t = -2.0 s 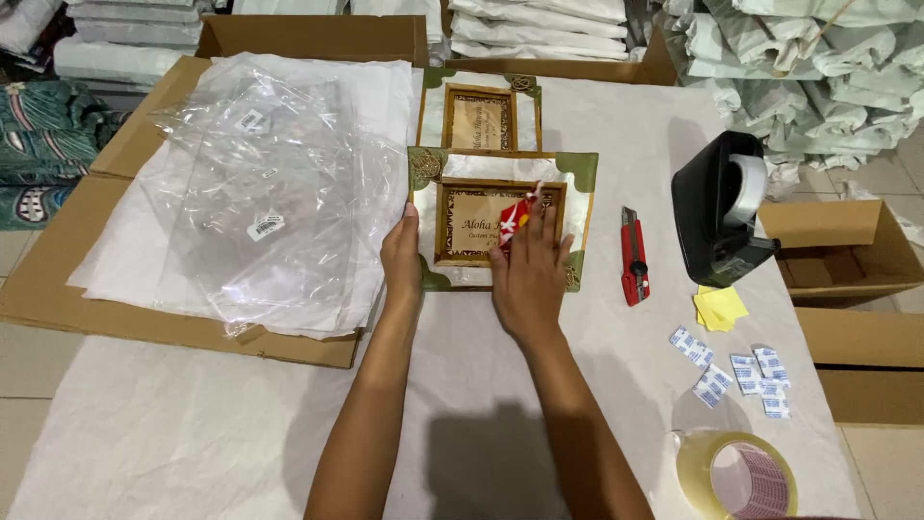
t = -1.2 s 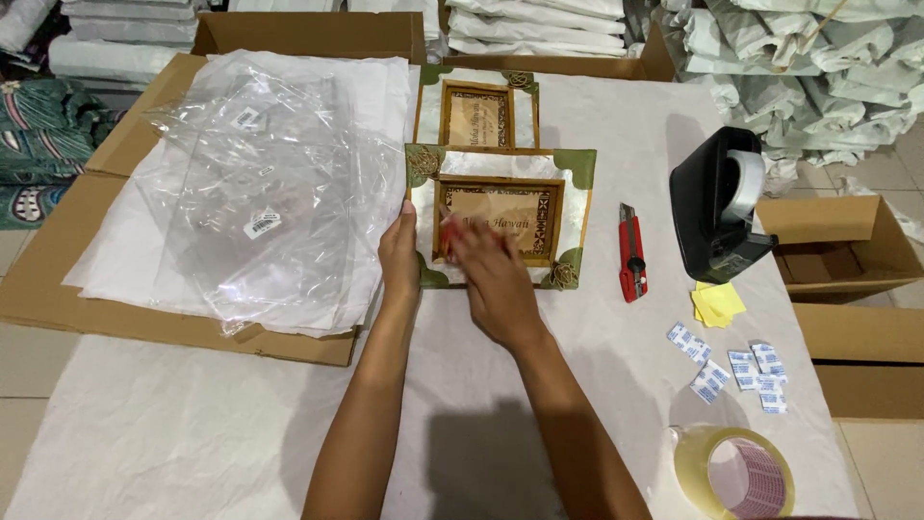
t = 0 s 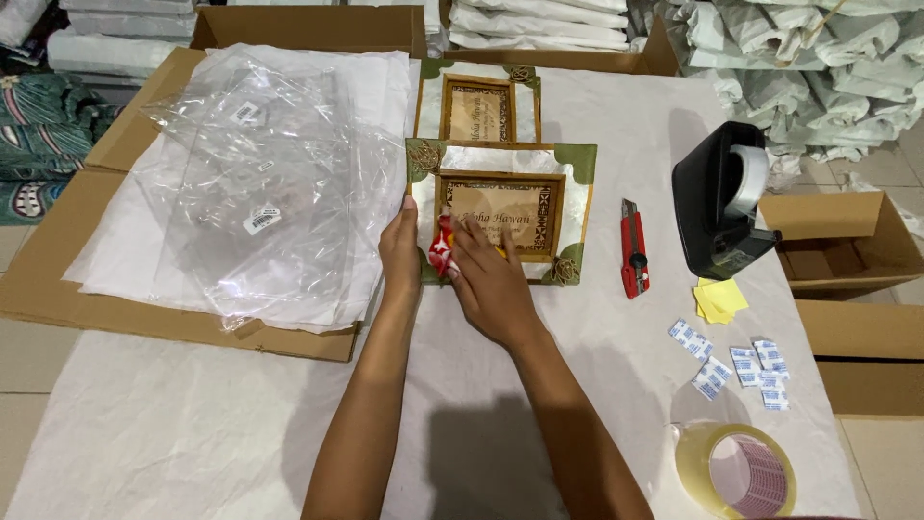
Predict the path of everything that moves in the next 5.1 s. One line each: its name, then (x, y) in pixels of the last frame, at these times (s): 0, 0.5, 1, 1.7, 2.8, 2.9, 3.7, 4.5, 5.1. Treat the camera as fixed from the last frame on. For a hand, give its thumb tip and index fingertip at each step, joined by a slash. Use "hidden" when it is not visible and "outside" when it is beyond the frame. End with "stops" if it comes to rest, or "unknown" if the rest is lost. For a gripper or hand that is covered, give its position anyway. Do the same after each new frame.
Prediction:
red multicolored cloth: (448, 247) (540, 220) (472, 226) (545, 223) (461, 243) (466, 245) (478, 246) (514, 229) (453, 241)
left hand: (412, 198)/(426, 198) (412, 199)/(424, 198) (412, 205)/(426, 207) (411, 204)/(433, 210) (410, 208)/(433, 219) (411, 205)/(434, 217) (412, 199)/(435, 206) (413, 213)/(433, 221) (413, 212)/(432, 219)
right hand: (444, 270)/(440, 241) (535, 236)/(537, 223) (473, 262)/(454, 230) (540, 232)/(546, 216) (462, 262)/(450, 238) (467, 261)/(459, 247) (474, 258)/(471, 248) (523, 245)/(514, 234) (465, 264)/(449, 255)

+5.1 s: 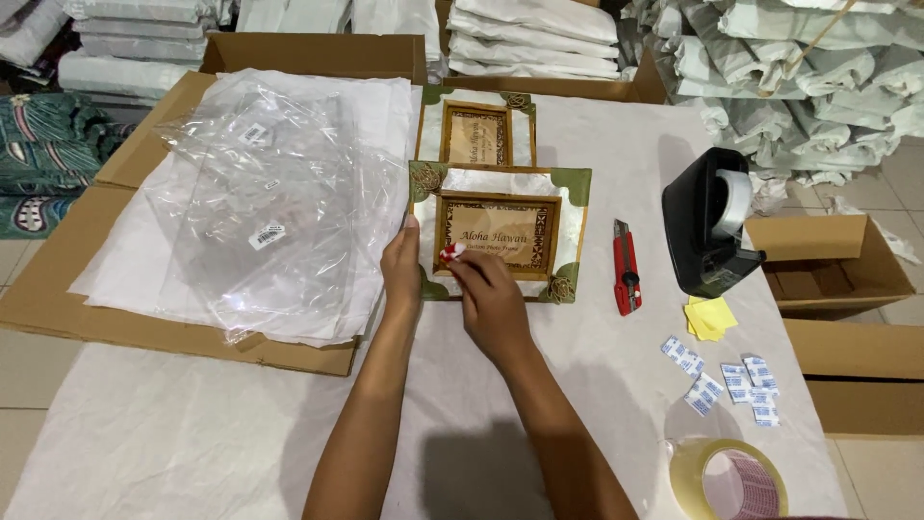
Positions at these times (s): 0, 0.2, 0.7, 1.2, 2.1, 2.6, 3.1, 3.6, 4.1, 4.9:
red multicolored cloth: (452, 254) (470, 247) (487, 244) (447, 263) (467, 248) (448, 260) (500, 234) (449, 256) (481, 248) (455, 250)
left hand: (412, 227)/(430, 234) (411, 226)/(430, 231) (412, 216)/(434, 222) (416, 218)/(433, 218) (412, 215)/(428, 215) (413, 220)/(429, 223) (413, 217)/(436, 223) (414, 217)/(437, 228) (412, 218)/(436, 229) (414, 219)/(437, 237)
right hand: (463, 277)/(448, 268) (479, 267)/(464, 262) (493, 263)/(482, 251) (457, 283)/(440, 276) (472, 269)/(462, 255) (458, 280)/(442, 278) (502, 257)/(500, 228) (462, 275)/(446, 259) (491, 260)/(474, 255) (461, 276)/(442, 258)

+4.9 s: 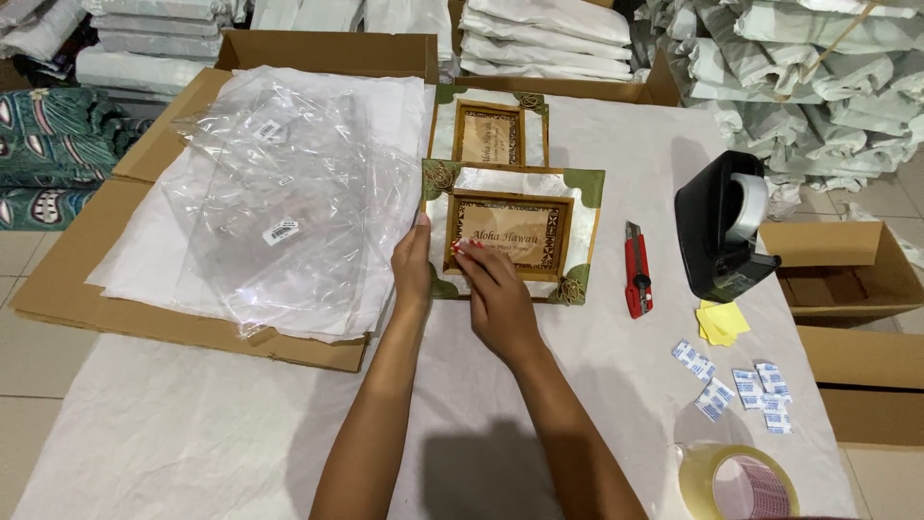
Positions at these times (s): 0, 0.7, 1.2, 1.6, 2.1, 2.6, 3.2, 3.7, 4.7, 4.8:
red multicolored cloth: (465, 248) (514, 217) (476, 241) (470, 254) (508, 230) (477, 241) (526, 230) (485, 237) (514, 229) (502, 232)
right hand: (471, 274)/(452, 256) (504, 255)/(511, 217) (465, 276)/(449, 248) (482, 270)/(456, 256) (510, 257)/(505, 217) (473, 274)/(452, 246) (524, 253)/(528, 217) (474, 270)/(460, 235) (515, 255)/(515, 212) (502, 259)/(499, 215)

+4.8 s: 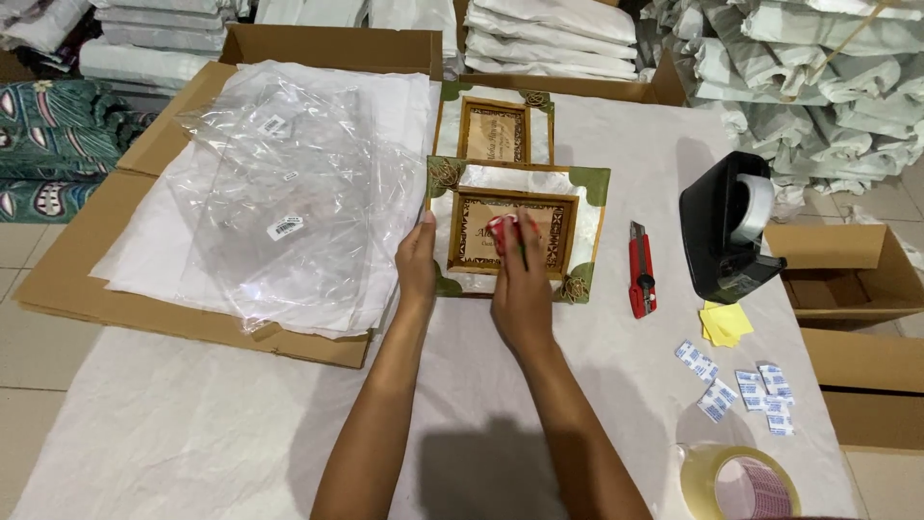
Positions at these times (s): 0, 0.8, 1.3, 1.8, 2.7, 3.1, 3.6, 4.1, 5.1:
red multicolored cloth: (507, 231) (462, 276) (532, 239) (468, 251) (513, 234) (480, 238) (466, 256) (517, 231) (468, 249)
right hand: (507, 258)/(504, 214) (476, 274)/(454, 263) (544, 254)/(531, 242) (470, 271)/(462, 264) (523, 254)/(513, 231) (486, 264)/(477, 234) (469, 278)/(451, 269) (522, 258)/(514, 239) (475, 273)/(452, 263)

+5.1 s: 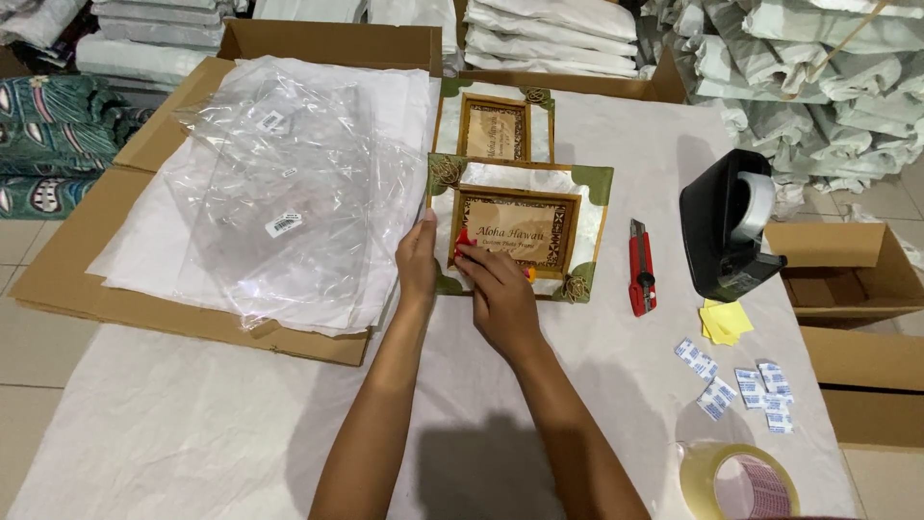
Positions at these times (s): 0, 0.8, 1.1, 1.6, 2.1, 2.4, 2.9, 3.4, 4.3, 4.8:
red multicolored cloth: (468, 246) (526, 219) (479, 228) (465, 257) (561, 217) (523, 228) (475, 236) (468, 262) (474, 235) (462, 274)
left hand: (430, 217)/(448, 239) (427, 220)/(449, 231) (428, 221)/(448, 236) (433, 218)/(455, 232) (432, 218)/(454, 231) (435, 212)/(458, 219) (430, 220)/(447, 228) (430, 221)/(448, 235) stops
right hand: (475, 271)/(452, 260) (517, 252)/(513, 213) (484, 267)/(462, 238) (477, 273)/(455, 280) (553, 249)/(555, 215) (484, 258)/(501, 214) (465, 275)/(453, 232) (483, 272)/(465, 272) (473, 270)/(453, 249) (480, 286)/(468, 300)

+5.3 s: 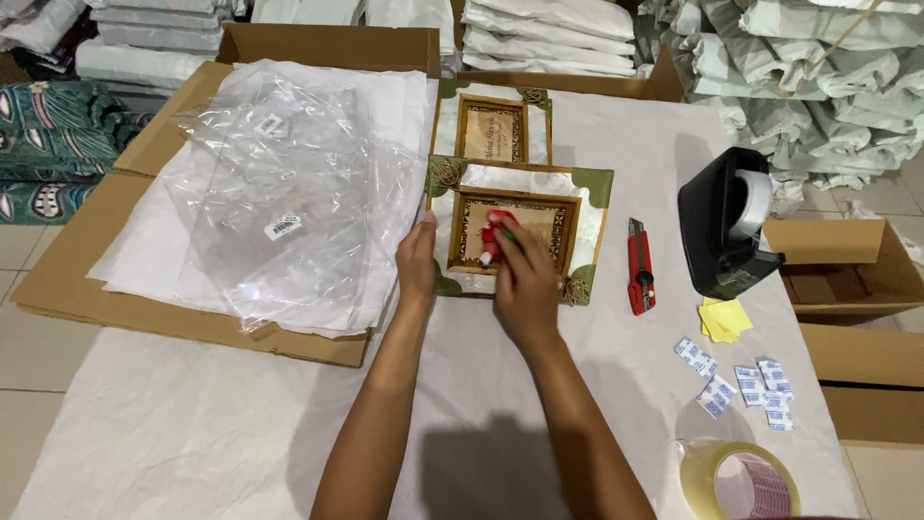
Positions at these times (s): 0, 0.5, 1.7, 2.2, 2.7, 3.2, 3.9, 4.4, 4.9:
green and white photo frame: (515, 231) (515, 231) (513, 305) (516, 302) (517, 305) (514, 297) stops
red multicolored cloth: (497, 234) (460, 255) (428, 336) (426, 311) (423, 295) (442, 313) (465, 342) (440, 304) (431, 265)
left hand: (429, 218)/(453, 227) (431, 222)/(449, 236) (411, 285)/(429, 279) (413, 287)/(436, 295) (424, 272)/(444, 289) (421, 284)/(438, 303) (489, 351)/(463, 296) (434, 306)/(444, 296) (447, 297)/(455, 262)
right hand: (508, 257)/(492, 228) (472, 276)/(451, 266) (438, 347)/(425, 341) (435, 341)/(413, 330) (441, 332)/(429, 296) (598, 271)/(603, 260) (598, 259)/(580, 285) (597, 262)/(584, 291) (598, 266)/(587, 295)

